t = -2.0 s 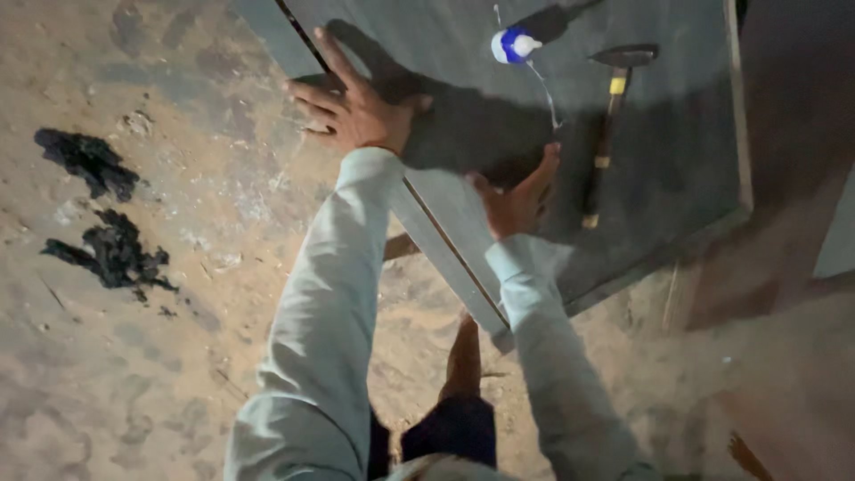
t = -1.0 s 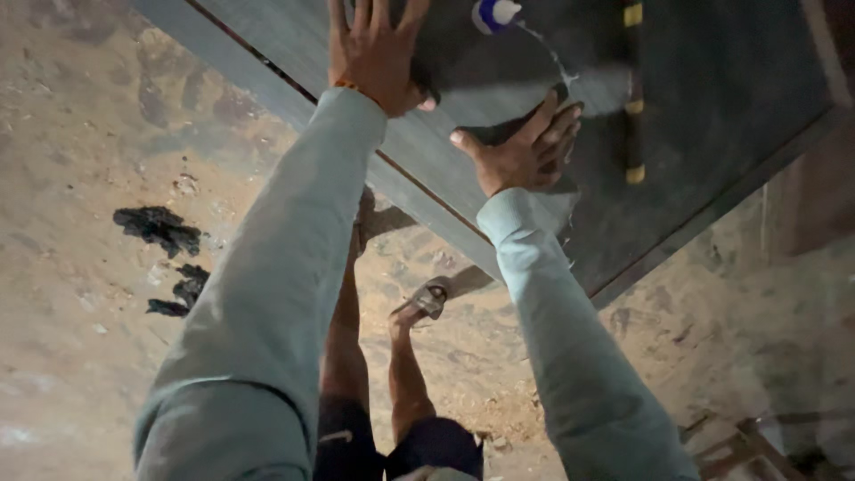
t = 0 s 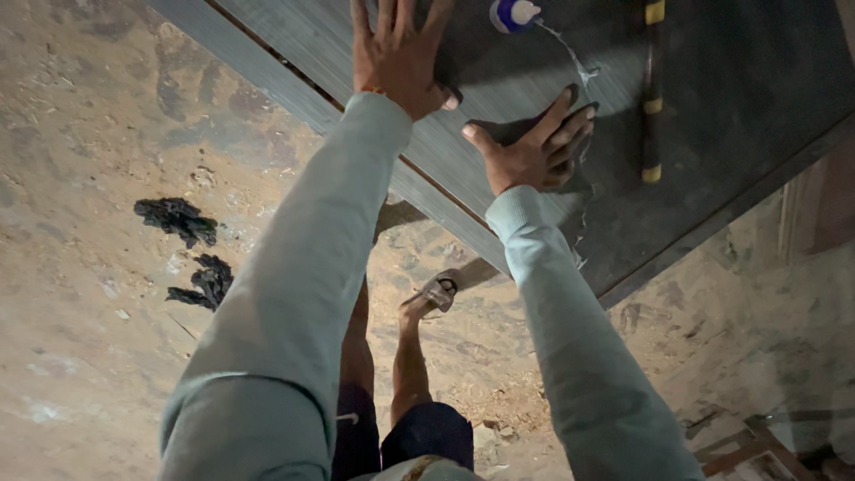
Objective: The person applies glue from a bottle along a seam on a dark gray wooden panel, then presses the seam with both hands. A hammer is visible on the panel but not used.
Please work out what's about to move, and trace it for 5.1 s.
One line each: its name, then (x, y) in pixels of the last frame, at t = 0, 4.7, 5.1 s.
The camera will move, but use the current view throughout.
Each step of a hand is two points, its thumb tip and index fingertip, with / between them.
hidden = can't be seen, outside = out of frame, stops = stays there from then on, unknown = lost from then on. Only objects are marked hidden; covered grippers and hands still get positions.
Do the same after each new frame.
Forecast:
left hand: (450, 98)/outside (436, 95)/outside (439, 58)/outside

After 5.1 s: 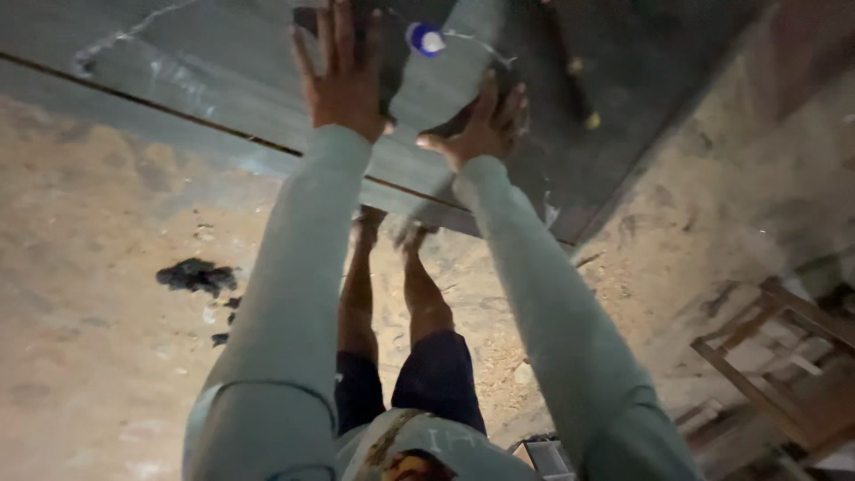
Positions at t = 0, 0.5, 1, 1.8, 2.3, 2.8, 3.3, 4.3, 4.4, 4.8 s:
hammer with yellow-banded dark handle: (566, 48) (565, 42) (588, 238) (426, 187) (410, 168) (398, 159) (385, 141) (423, 170) (426, 173) (422, 165)
left hand: (379, 91)/(370, 11) (388, 114)/(355, 28) (542, 267)/(537, 235) (497, 226)/(498, 220) (502, 212)/(499, 208) (506, 207)/(497, 205) (493, 207)/(476, 204) (524, 188)/(512, 190) (525, 185)/(513, 186) (526, 182)/(503, 181)
right hand: (421, 145)/(497, 75) (573, 105)/(597, 74) (594, 235)/(591, 227) (443, 180)/(439, 193) (439, 171)/(443, 185) (432, 165)/(441, 178) (411, 144)/(416, 164) (437, 155)/(453, 175) (435, 155)/(455, 172) (431, 143)/(453, 169)

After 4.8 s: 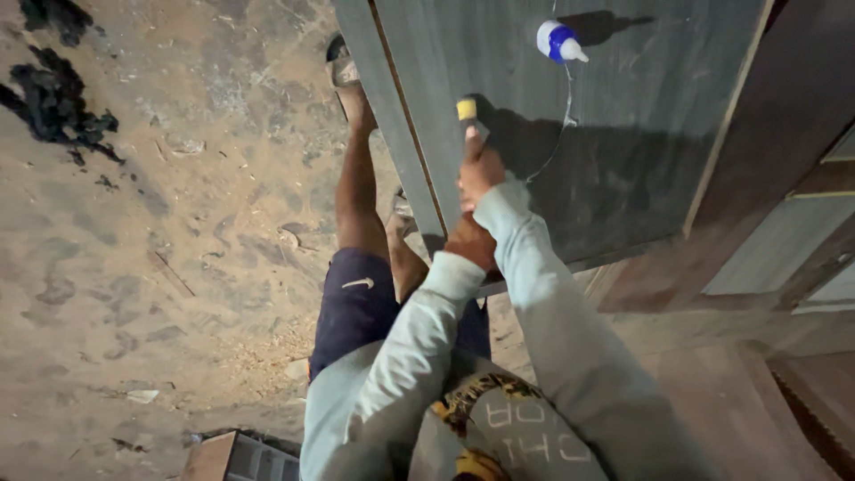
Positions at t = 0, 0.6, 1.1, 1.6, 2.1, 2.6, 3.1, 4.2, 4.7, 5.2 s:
hammer with yellow-banded dark handle: (472, 134) (440, 122) (445, 123) (470, 131) (470, 130) (468, 132) (465, 69) (467, 7) (456, 113) (460, 76)
left hand: (495, 222)/(477, 205) (463, 215)/(472, 218) (491, 212)/(492, 217) (517, 232)/(510, 230) (490, 223)/(495, 234) (501, 223)/(499, 228) (494, 192)/(507, 210) (499, 137)/(508, 160) (475, 206)/(483, 223) (485, 187)/(486, 198)
right hand: (472, 125)/(461, 161) (445, 109)/(431, 138) (446, 113)/(440, 142) (475, 124)/(464, 147) (473, 128)/(460, 151) (468, 122)/(460, 147) (474, 89)/(465, 107) (473, 5)/(458, 35) (463, 112)/(447, 136) (462, 74)/(449, 102)

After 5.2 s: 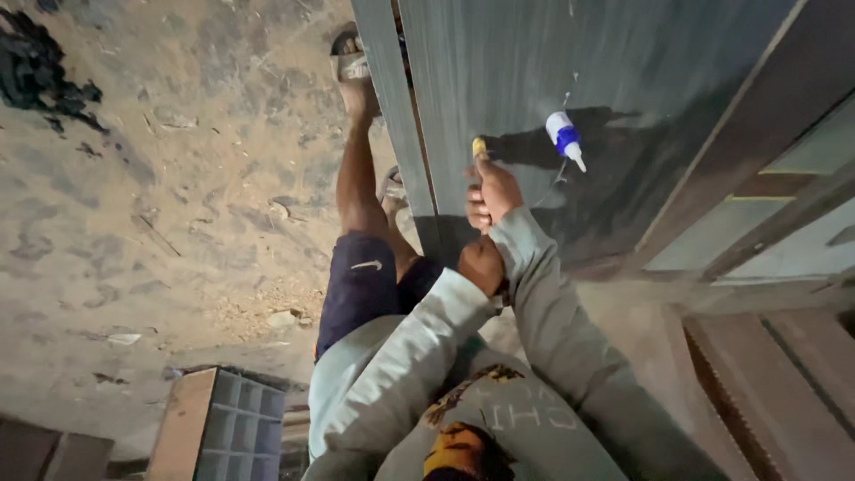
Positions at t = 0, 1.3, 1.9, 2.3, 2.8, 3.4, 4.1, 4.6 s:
hammer with yellow-banded dark handle: (481, 162) (562, 228) (570, 219) stops
left hand: (488, 245)/(486, 248) (463, 182)/(439, 156) (448, 152)/(421, 141) (436, 148)/(385, 124) (475, 200)/(478, 169) (479, 189)/(483, 158) (484, 185)/(489, 155) (489, 177)/(492, 147)
right hand: (484, 164)/(470, 182) (557, 221)/(562, 222) (491, 194)/(550, 177) (484, 164)/(553, 161) (485, 174)/(549, 163) (487, 166)/(546, 160) (492, 165)/(546, 163) (495, 157)/(549, 157)

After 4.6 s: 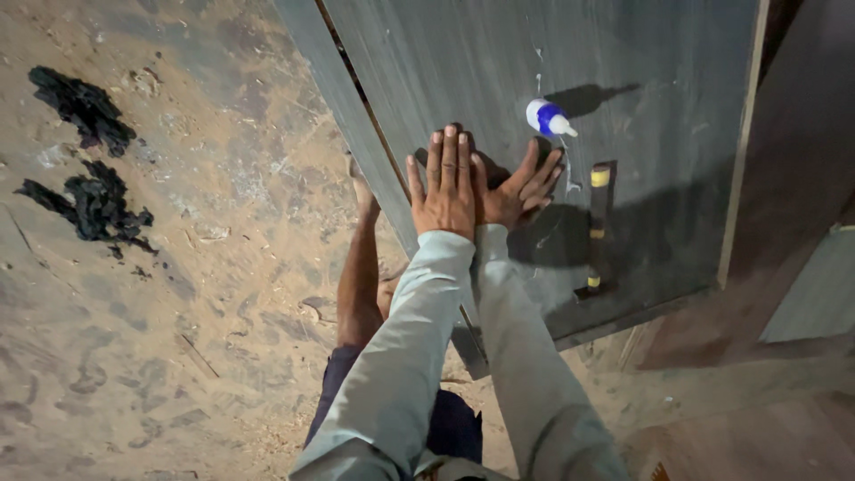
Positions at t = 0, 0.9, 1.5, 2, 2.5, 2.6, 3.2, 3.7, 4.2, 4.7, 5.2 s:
left hand: (469, 173)/(460, 135) (471, 155)/(455, 114) (474, 144)/(456, 105) (467, 168)/(456, 121) (470, 156)/(455, 115) (471, 153)/(455, 113) (468, 146)/(457, 105) (469, 152)/(452, 112) (464, 140)/(456, 96) (465, 136)/(454, 79) (460, 125)/(456, 59)
right hand: (474, 154)/(537, 140) (472, 144)/(563, 137) (475, 138)/(561, 140) (469, 134)/(563, 134) (471, 134)/(561, 134) (471, 135)/(559, 133) (478, 137)/(559, 133) (474, 137)/(555, 130) (471, 139)/(555, 134) stops

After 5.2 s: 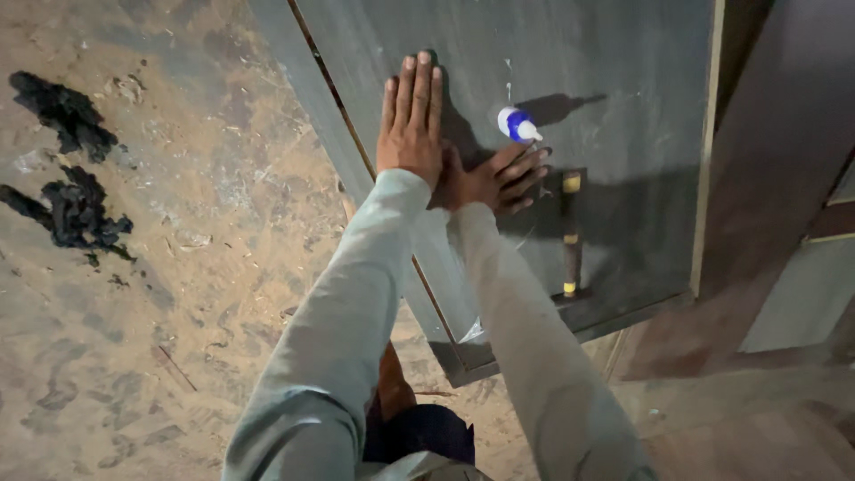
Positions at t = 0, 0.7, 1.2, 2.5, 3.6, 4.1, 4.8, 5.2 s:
left hand: (439, 131)/(433, 67) (436, 130)/(402, 32) (439, 194)/(370, 136) (434, 192)/(352, 184) (459, 215)/(380, 216) (443, 188)/(363, 202) (444, 167)/(357, 176) (430, 141)/(346, 167)
right hand: (447, 148)/(535, 140) (441, 145)/(530, 143) (453, 202)/(524, 159) (449, 178)/(520, 153) (477, 236)/(497, 209) stops

